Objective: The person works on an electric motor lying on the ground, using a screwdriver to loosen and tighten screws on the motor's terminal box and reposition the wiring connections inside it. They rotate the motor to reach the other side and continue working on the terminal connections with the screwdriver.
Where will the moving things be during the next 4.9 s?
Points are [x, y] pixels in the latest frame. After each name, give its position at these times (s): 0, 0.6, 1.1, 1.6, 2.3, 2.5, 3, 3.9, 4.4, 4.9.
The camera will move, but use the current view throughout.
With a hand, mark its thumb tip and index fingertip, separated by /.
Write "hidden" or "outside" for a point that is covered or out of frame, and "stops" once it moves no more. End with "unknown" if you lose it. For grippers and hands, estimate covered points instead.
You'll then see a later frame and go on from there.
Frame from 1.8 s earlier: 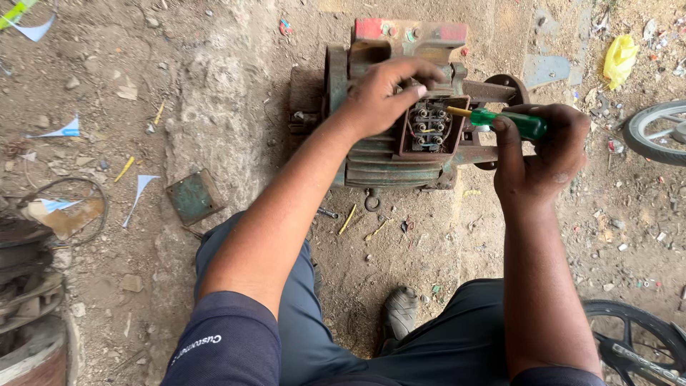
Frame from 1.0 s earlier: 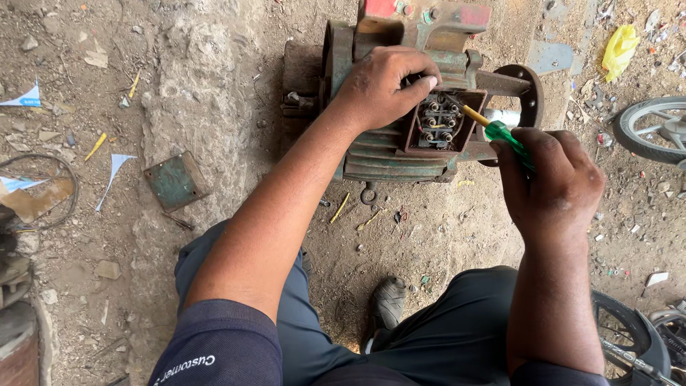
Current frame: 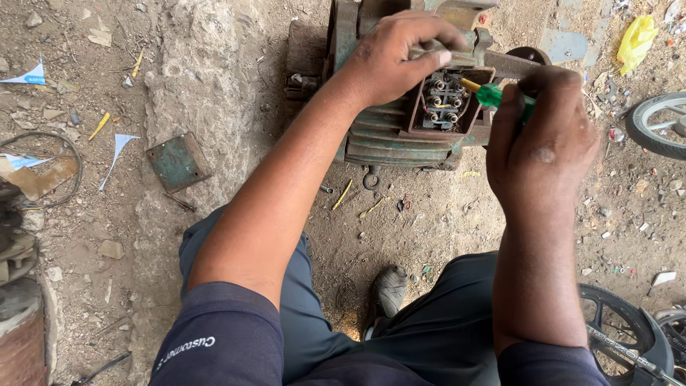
green-handled screwdriver: [492, 96] [499, 85] [501, 88] [505, 100] [490, 96] [480, 90] [504, 80] [504, 81] [506, 75] [503, 82]
left hand: [448, 52]/[460, 42] [500, 97]/[524, 70] [500, 103]/[516, 76] [498, 105]/[525, 90] [493, 92]/[497, 93] [489, 92]/[495, 81] [487, 91]/[492, 60] [487, 98]/[514, 71] [501, 84]/[494, 50] [508, 107]/[511, 53]
right hand: [521, 86]/[535, 89] [533, 93]/[547, 86] [535, 94]/[549, 86] [528, 113]/[536, 113] [608, 97]/[549, 123] [594, 87]/[535, 117] [488, 78]/[517, 79] [528, 110]/[526, 81] [512, 107]/[544, 68] [533, 98]/[536, 83]

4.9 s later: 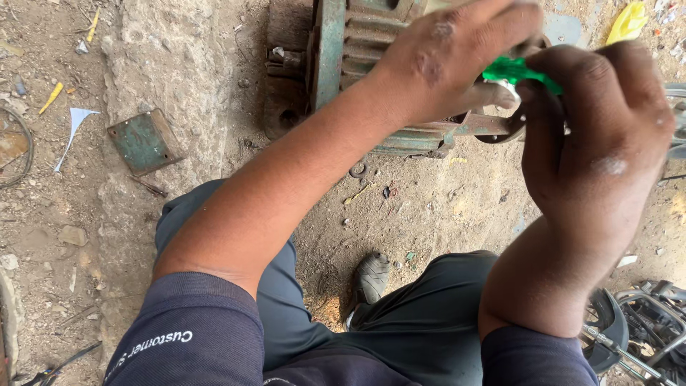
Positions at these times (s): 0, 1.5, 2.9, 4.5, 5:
green-handled screwdriver: [510, 71] [513, 73] [530, 85] [614, 80] hidden
left hand: [512, 98]/[522, 37] [497, 76]/[482, 47] [427, 65]/[429, 82] [196, 93]/[190, 73] [151, 194]/[139, 192]
right hand: [542, 91]/[548, 75] [519, 81]/[558, 52] [548, 101]/[549, 96] [623, 83]/[645, 60] unknown

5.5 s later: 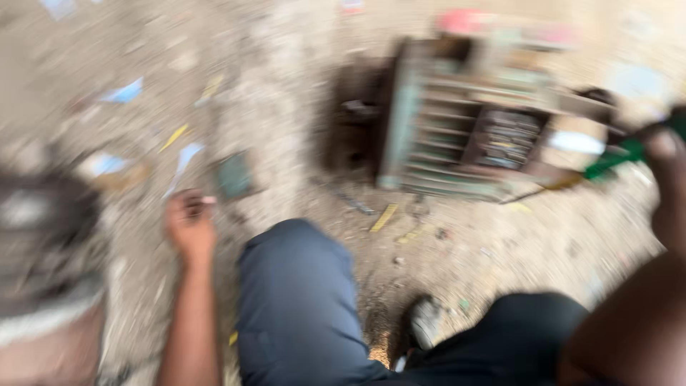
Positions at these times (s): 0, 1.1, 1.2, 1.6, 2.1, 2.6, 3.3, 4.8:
green-handled screwdriver: hidden [515, 161] [511, 161] [519, 158] [533, 160] [532, 158] [534, 156] [544, 166]
left hand: [213, 196]/[201, 189] [484, 148]/[500, 136] [485, 142]/[500, 134] [488, 136]/[500, 128] [497, 145]/[508, 138] [483, 169]/[506, 126] [469, 176]/[470, 160] [503, 193]/[490, 161]

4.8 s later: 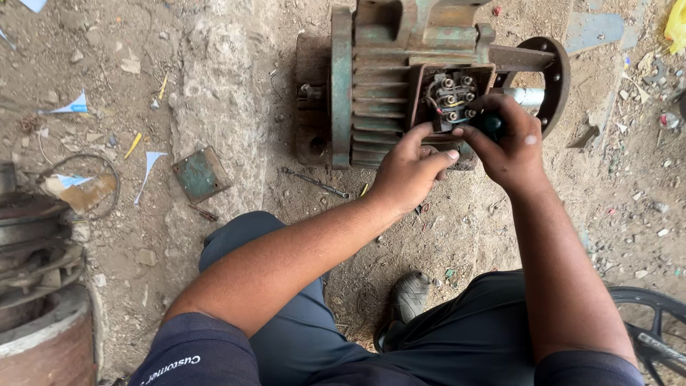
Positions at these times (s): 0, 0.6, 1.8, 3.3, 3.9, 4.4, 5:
green-handled screwdriver: [491, 125] [494, 129] [464, 200] [465, 188] [460, 192] [463, 175] [608, 157]
left hand: [453, 157]/[440, 128] [444, 152]/[443, 130] [441, 147]/[445, 133] [431, 90]/[443, 75] [424, 100]/[438, 80] [425, 102]/[435, 81] [427, 97]/[430, 84]
right hand: [458, 131]/[477, 107] [464, 135]/[481, 105] [441, 174]/[472, 124] [449, 153]/[459, 121] [447, 158]/[455, 126] [439, 168]/[453, 128] [650, 160]/[664, 155]

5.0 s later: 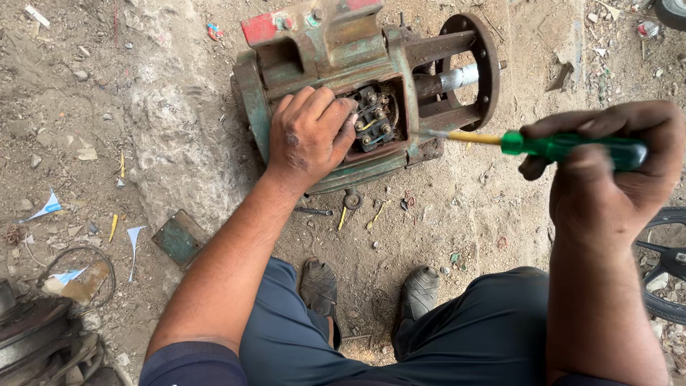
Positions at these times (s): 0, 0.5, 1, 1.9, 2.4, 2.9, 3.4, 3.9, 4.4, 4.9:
green-handled screwdriver: [531, 145] [458, 138] [441, 108] [448, 108] [475, 95] [456, 114] [448, 99] [428, 106] [433, 108] [427, 106]
right hand: [569, 141]/[584, 131] [451, 144]/[493, 130] [433, 112]/[478, 96] [446, 104]/[488, 87] [479, 93]/[521, 82] [446, 122]/[493, 100] [446, 101]/[485, 76] [416, 111]/[449, 87] [423, 112]/[458, 89] [418, 107]/[452, 87]

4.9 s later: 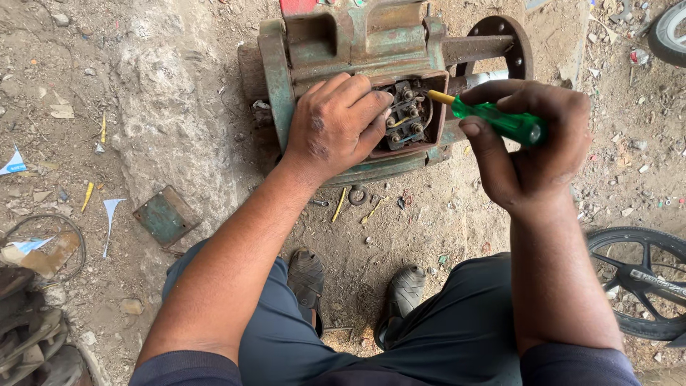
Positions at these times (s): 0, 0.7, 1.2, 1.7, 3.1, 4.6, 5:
green-handled screwdriver: [482, 116] [481, 113] [552, 110] [536, 93] [535, 94] [537, 102] [550, 63]
rusty green electric motor: [367, 86] [367, 86] [367, 86] [377, 92] [368, 91] [378, 96] [379, 95]
left hand: [382, 117]/[384, 100] [385, 115]/[385, 98] [385, 113]/[386, 100] [382, 106]/[381, 93] [284, 51]/[259, 61] [293, 33]/[259, 42] [294, 30]/[257, 40]
right hand: [469, 115]/[519, 100] [465, 109]/[512, 100] [546, 77]/[563, 56] [504, 97]/[538, 70] [504, 68]/[516, 72] [500, 77]/[527, 77] [514, 37]/[537, 54]

